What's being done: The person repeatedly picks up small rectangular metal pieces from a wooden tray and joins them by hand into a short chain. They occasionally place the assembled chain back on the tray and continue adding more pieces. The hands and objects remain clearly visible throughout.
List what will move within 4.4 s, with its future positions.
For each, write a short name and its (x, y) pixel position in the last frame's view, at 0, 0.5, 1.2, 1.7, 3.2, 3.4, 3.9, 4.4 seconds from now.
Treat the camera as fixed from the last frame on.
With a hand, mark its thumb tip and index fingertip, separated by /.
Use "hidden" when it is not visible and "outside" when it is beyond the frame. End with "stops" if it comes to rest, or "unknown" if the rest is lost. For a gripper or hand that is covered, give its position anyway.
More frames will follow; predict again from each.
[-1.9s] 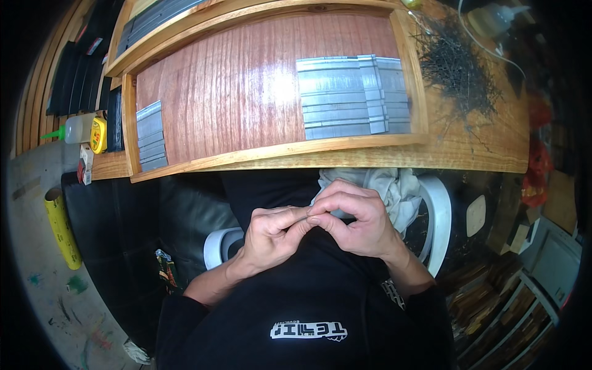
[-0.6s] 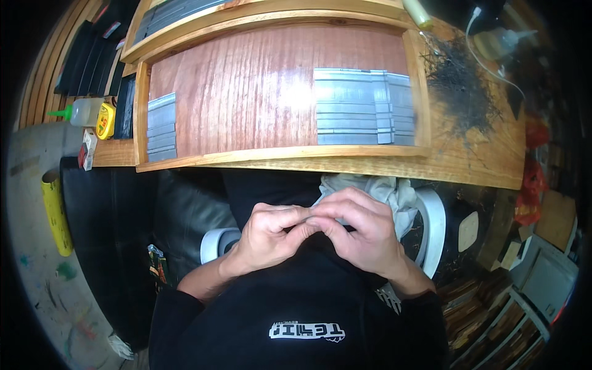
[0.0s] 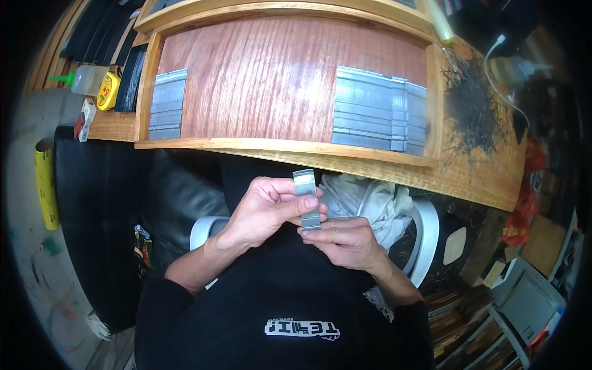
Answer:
bundle of thin silver metal pieces: (307, 200) (316, 216) (335, 199) (321, 207) (305, 222) stops
left hand: (312, 200)/(320, 193) (308, 209)/(326, 206) (302, 172)/(325, 172) (329, 204)/(336, 193) (314, 219)/(325, 193) (314, 222)/(325, 194) stops
right hand: (311, 243)/(306, 234) (313, 239)/(307, 234) (320, 228)/(318, 223) (312, 239)/(309, 234) (339, 202)/(340, 201) stops

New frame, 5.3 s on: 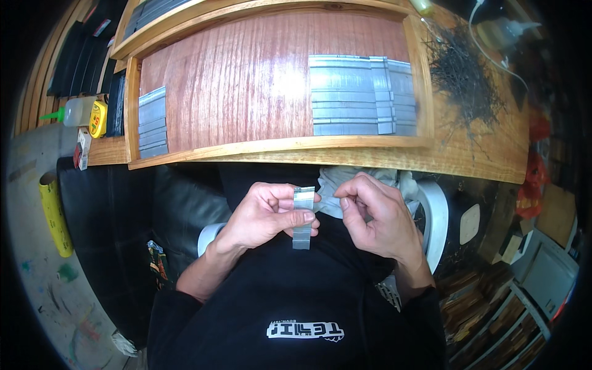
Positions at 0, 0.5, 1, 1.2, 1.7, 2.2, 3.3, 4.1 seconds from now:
bundle of thin silver metal pieces: (302, 217) (306, 222) (308, 221) (310, 222) (307, 219) (305, 197) (307, 202) (319, 195)
left hand: (311, 216)/(318, 200) (314, 221)/(324, 204) (317, 219)/(325, 210) (318, 219)/(327, 209) (315, 219)/(322, 207) (308, 195)/(310, 180) (311, 198)/(316, 185) (326, 195)/(333, 189)
right hand: (341, 204)/(339, 199) (348, 204)/(339, 196) (342, 211)/(326, 197) (340, 212)/(324, 199) (343, 208)/(326, 201) (328, 205)/(332, 196) (327, 235)/(325, 224) (308, 240)/(306, 229)

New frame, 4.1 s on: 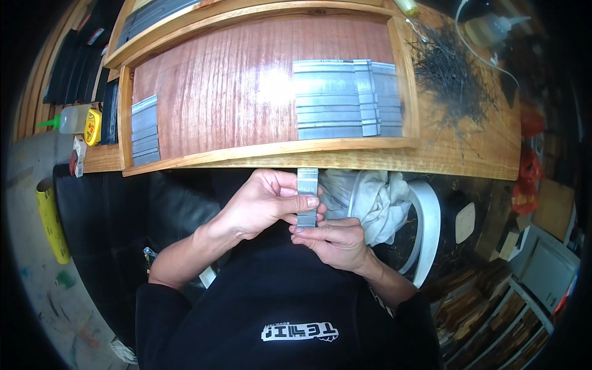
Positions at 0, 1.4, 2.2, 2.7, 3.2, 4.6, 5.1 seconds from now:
bundle of thin silver metal pieces: (307, 198) (302, 233) (300, 202) (300, 213) (299, 224) stops
left hand: (313, 198)/(321, 191) (309, 210)/(323, 194) (310, 201)/(317, 198) (310, 212)/(317, 205) (307, 221)/(315, 213) stops
right hand: (299, 243)/(296, 232) (296, 248)/(297, 211) (302, 190)/(295, 190) (301, 187)/(295, 190) (303, 208)/(296, 189) (307, 210)/(307, 198) (309, 206)/(307, 202)

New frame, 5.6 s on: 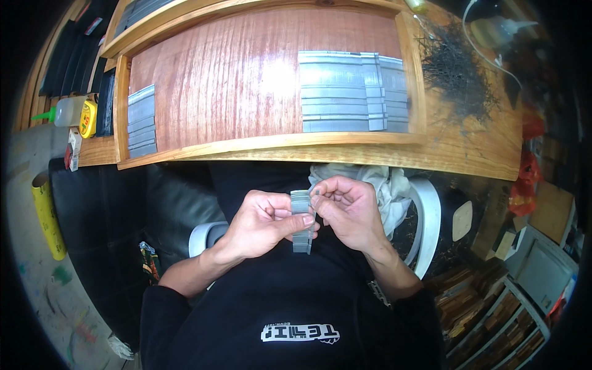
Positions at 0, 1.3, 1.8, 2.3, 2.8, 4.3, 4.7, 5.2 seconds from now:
bundle of thin silver metal pieces: (302, 221) (294, 212) (312, 216) (315, 181) (305, 197) (305, 219) stops
left hand: (310, 220)/(319, 211) (303, 210)/(309, 203) (322, 217)/(332, 210) (314, 174)/(330, 158) (315, 192)/(322, 191) (311, 219)/(320, 210) stops
right hand: (314, 200)/(311, 195) (410, 179)/(407, 179) (326, 205)/(325, 199) (311, 186)/(303, 167) (310, 177)/(303, 178) (304, 201)/(301, 183) (306, 199)/(303, 184) (307, 199)/(302, 196)

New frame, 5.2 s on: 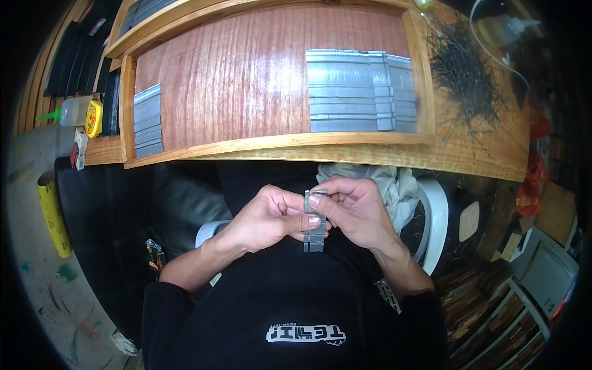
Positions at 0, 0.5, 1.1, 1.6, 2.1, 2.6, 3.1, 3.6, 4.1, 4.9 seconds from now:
bundle of thin silver metal pieces: (315, 221) (316, 220) (327, 215) (387, 216) (316, 214) (314, 199) (313, 207) (314, 216) stops
left hand: (319, 220)/(329, 214) (318, 219)/(329, 212) (317, 214)/(324, 207) (324, 215)/(337, 206) (319, 211)/(327, 208) (320, 197)/(330, 193) (321, 208)/(329, 197) (320, 216)/(330, 208) stops
right hand: (315, 199)/(309, 195) (317, 197)/(312, 196) (330, 197)/(324, 193) (397, 193)/(391, 186) (314, 192)/(309, 188) (314, 181)/(308, 181) (310, 188)/(305, 185) (311, 197)/(307, 185) (313, 200)/(310, 185) (317, 198)/(314, 181)

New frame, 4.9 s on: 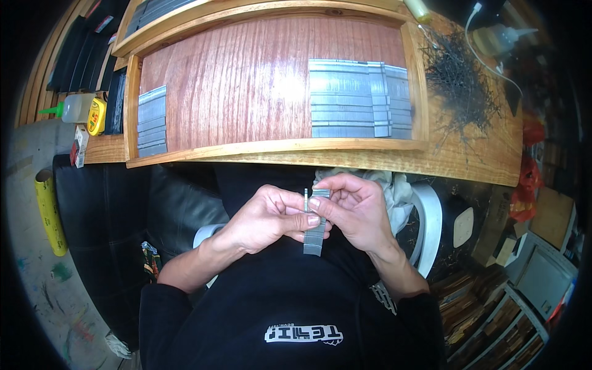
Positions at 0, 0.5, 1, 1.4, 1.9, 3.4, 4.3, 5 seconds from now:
bundle of thin silver metal pieces: (315, 222) (315, 223) (314, 222) (315, 221) (315, 221) (328, 220) (321, 221) (313, 217)
right hand: (316, 201)/(312, 186) (314, 200)/(310, 200) (313, 201)/(310, 199) (315, 200)/(310, 196) (312, 200)/(308, 196) (331, 194)/(325, 189) (320, 197)/(313, 196) (314, 196)/(314, 182)

